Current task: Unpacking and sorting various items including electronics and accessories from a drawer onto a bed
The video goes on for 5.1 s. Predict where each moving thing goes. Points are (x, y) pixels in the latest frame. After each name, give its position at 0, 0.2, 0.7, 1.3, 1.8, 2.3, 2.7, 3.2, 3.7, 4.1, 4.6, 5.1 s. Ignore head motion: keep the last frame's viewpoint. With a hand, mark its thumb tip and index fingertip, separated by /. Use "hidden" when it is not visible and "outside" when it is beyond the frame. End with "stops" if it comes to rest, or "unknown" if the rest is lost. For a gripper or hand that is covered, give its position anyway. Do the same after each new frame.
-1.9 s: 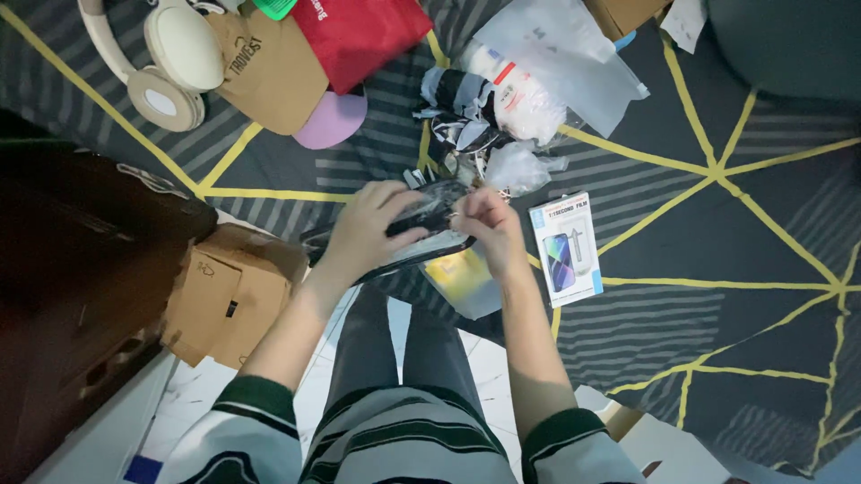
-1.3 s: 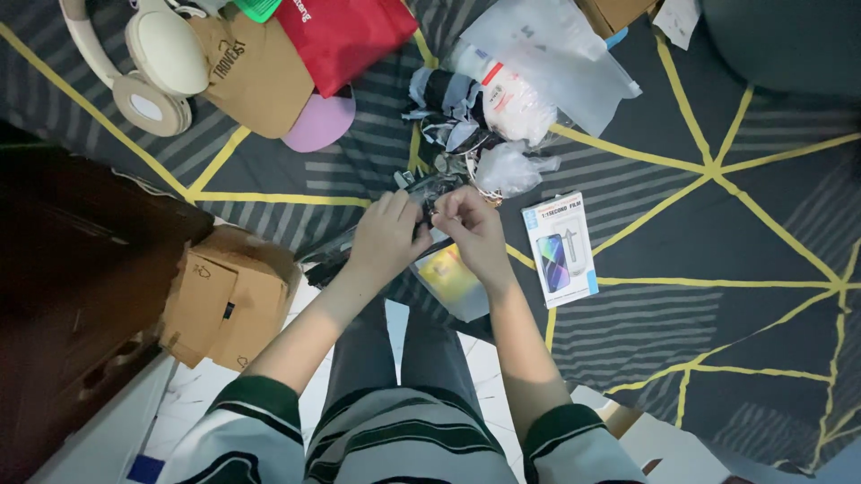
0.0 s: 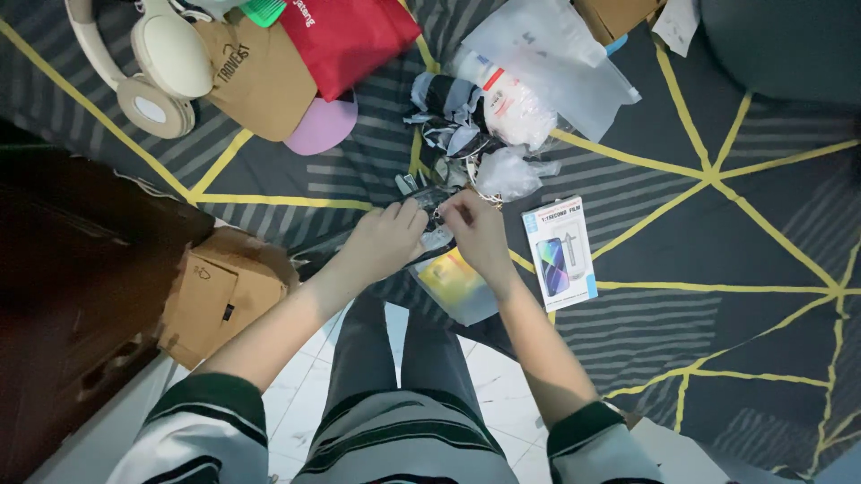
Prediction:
clear TRAVEL pouch with black trim: (381, 235) (379, 235) (373, 237) (371, 239) (366, 245) (360, 247) (357, 237) (373, 240) (380, 269) (438, 348) outside outside
left hand: (418, 240)/(413, 226) (418, 243)/(412, 224) (413, 243)/(411, 224) (412, 244)/(408, 226) (408, 240)/(406, 223) (400, 239)/(399, 221) (391, 221)/(385, 205) (321, 237)/(295, 213) (291, 245)/(308, 244) (374, 288)/(379, 291) (580, 438)/(562, 437) outside
right hand: (447, 208)/(445, 210) (443, 207)/(439, 212) (447, 219)/(445, 221) (437, 226)/(432, 210) (455, 234)/(443, 222) (452, 237)/(442, 227) (448, 234)/(440, 214) (422, 221)/(456, 211) (449, 233)/(452, 238) (517, 337)/(502, 341) outside outside

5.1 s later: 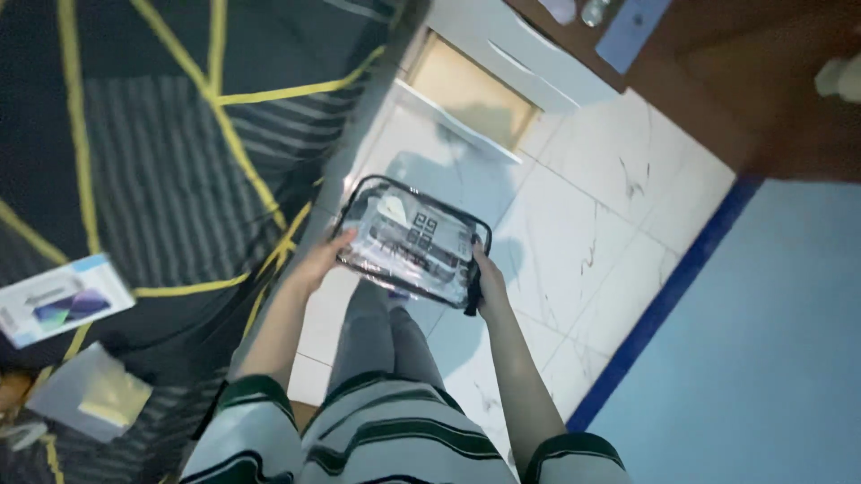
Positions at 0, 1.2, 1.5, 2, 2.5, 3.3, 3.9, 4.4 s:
clear TRAVEL pouch with black trim: (414, 242) (432, 113) (433, 107) (435, 101) (430, 92) (437, 74) (437, 74) hidden
frosted zip bag with lettering: (91, 393) (91, 393) (91, 393) (91, 393) (91, 393) (91, 393) (91, 393) (16, 409)
left hand: (353, 230)/(352, 228) (386, 116)/(377, 125) (395, 132)/(388, 131) (397, 148)/(393, 137) (391, 145)/(387, 133) (337, 192)/(340, 195) outside outside
right hand: (479, 245)/(466, 258) (471, 137)/(470, 133) (474, 128)/(484, 120) (482, 118)/(488, 110) (473, 103)/(484, 107) (374, 167)/(369, 165) outside outside

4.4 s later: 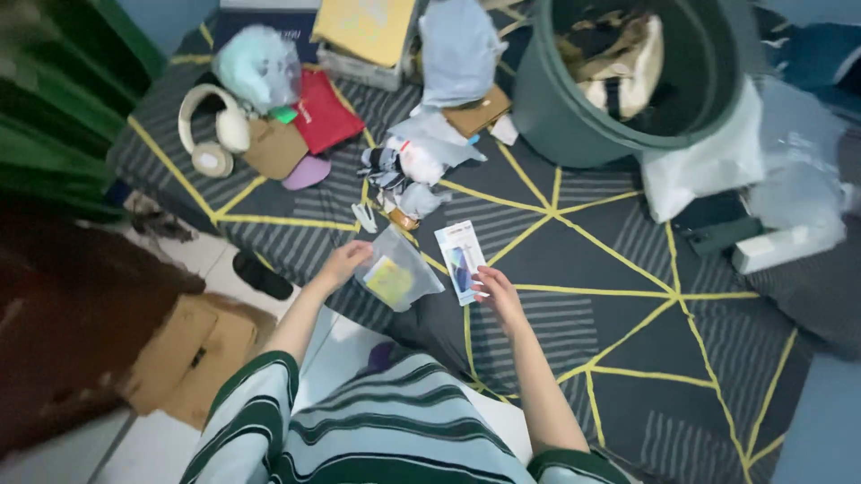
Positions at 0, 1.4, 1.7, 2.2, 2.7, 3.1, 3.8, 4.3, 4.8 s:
frosted zip bag with lettering: (397, 269) (366, 217) (328, 176) (338, 184) (339, 179) (336, 168) (327, 154) (324, 162) (341, 157)
black and grey patterned cloth bundle: (383, 168) (383, 168) (383, 168) (383, 168) (392, 116) (400, 116) (420, 129) (371, 190) (368, 177)
left hand: (372, 248)/(375, 247) (321, 201)/(322, 193) (288, 190)/(286, 178) (342, 202)/(328, 182) (332, 200)/(325, 188) (321, 178)/(316, 176) (313, 168)/(305, 169) (306, 164)/(303, 166) (320, 168)/(315, 170)
right hand: (483, 275)/(478, 269) (366, 181)/(367, 174) (330, 161)/(327, 156) (364, 126)/(355, 107) (378, 112)/(361, 95) (377, 117)/(376, 93) (389, 127)/(399, 106) (348, 178)/(351, 157) (347, 174)/(356, 148)

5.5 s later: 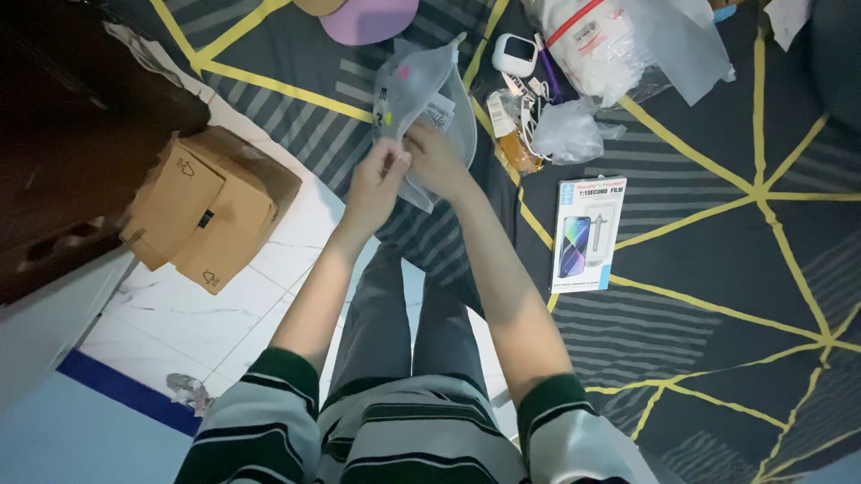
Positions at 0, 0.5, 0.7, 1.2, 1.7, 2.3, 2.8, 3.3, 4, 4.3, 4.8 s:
frosted zip bag with lettering: (424, 118) (418, 120) (417, 120) (414, 121) (409, 119) (409, 118) (409, 125) (415, 131) (410, 128) (412, 126) (403, 123)
small crumpled plastic bag: (570, 132) (570, 132) (558, 111) (576, 120) (512, 127) (412, 169) hidden hidden hidden hidden hidden
small white stapler: (474, 161) (474, 161) (474, 161) (474, 161) (474, 161) (474, 161) (474, 161) (474, 124) (435, 148) (414, 125) (403, 125)
left hand: (407, 156)/(403, 162) (405, 158)/(401, 163) (403, 158)/(400, 166) (397, 157)/(393, 164) (396, 155)/(395, 163) (375, 154)/(382, 164) (379, 154)/(383, 168) stops
right hand: (404, 143)/(393, 130) (551, 131)/(631, 129) (540, 127)/(595, 115) (573, 146)/(580, 152) (502, 168)/(517, 173) (379, 159)/(380, 151) (390, 155)/(384, 140) (453, 153)/(459, 123) (431, 194)/(438, 156) (387, 155)/(405, 129) (407, 152)/(396, 141)

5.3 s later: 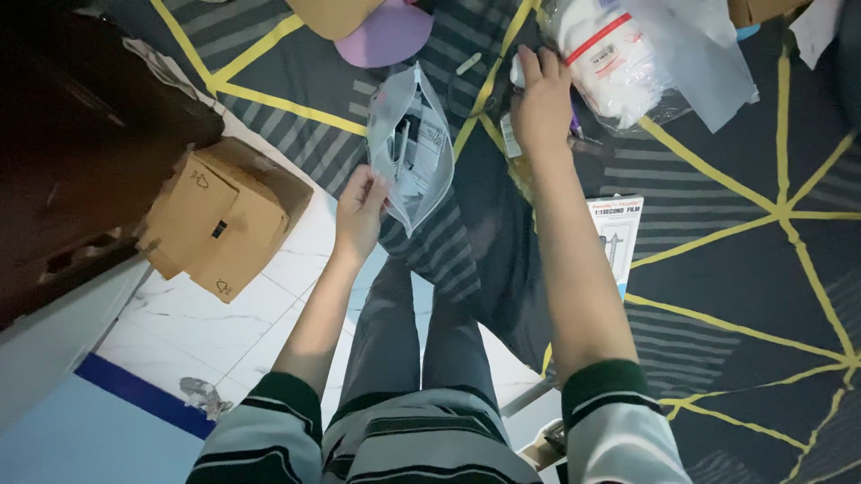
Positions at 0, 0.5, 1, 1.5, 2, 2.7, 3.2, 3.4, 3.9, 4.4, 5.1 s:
white rounded device with strap: (523, 70) (526, 79) (534, 120) (414, 130) (408, 126) (405, 130) (396, 130) stops
amber bottle in plastic wrap: (517, 151) (517, 151) (517, 151) (517, 151) (517, 151) (517, 151) (517, 151) (517, 151) (499, 141) (500, 160) (387, 153)
right hand: (521, 95)/(524, 46) (520, 90)/(531, 68) (556, 111)/(533, 96) (429, 130)/(426, 117) (404, 130)/(428, 107) (389, 168)/(388, 162) (499, 146)/(504, 134) (517, 177)/(523, 163) (512, 176)/(526, 145) (510, 186)/(519, 172) (382, 171)/(404, 143)

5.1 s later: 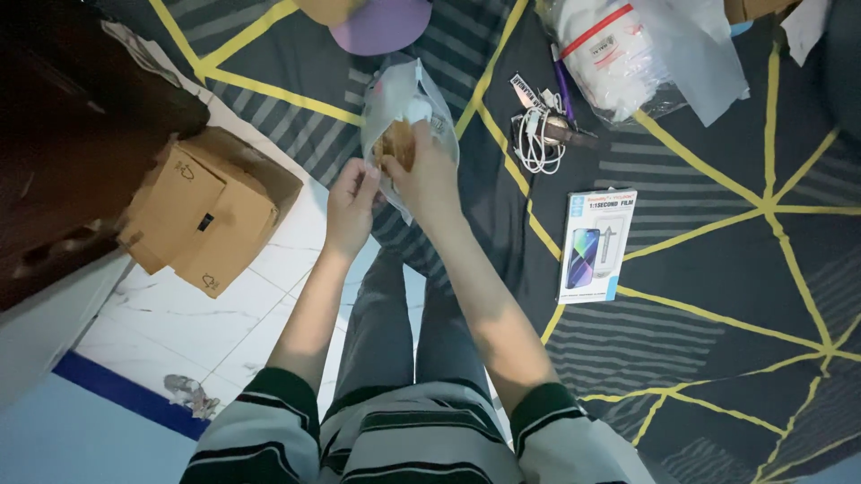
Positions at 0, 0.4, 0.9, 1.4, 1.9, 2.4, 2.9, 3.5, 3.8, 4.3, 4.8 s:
coiled white cable: (538, 140) (538, 140) (528, 131) (539, 118) (547, 144) (579, 161) (520, 154) (395, 143) (388, 144) (396, 148) (396, 148)
right hand: (387, 159)/(411, 131) (396, 164)/(398, 152) (498, 146)/(561, 134) (537, 134)/(541, 139) (574, 135)/(551, 152) (591, 153)/(575, 164) (554, 156)/(531, 160) (406, 175)/(406, 133) (385, 181)/(396, 136) (499, 145)/(510, 127) (523, 135)/(531, 126)

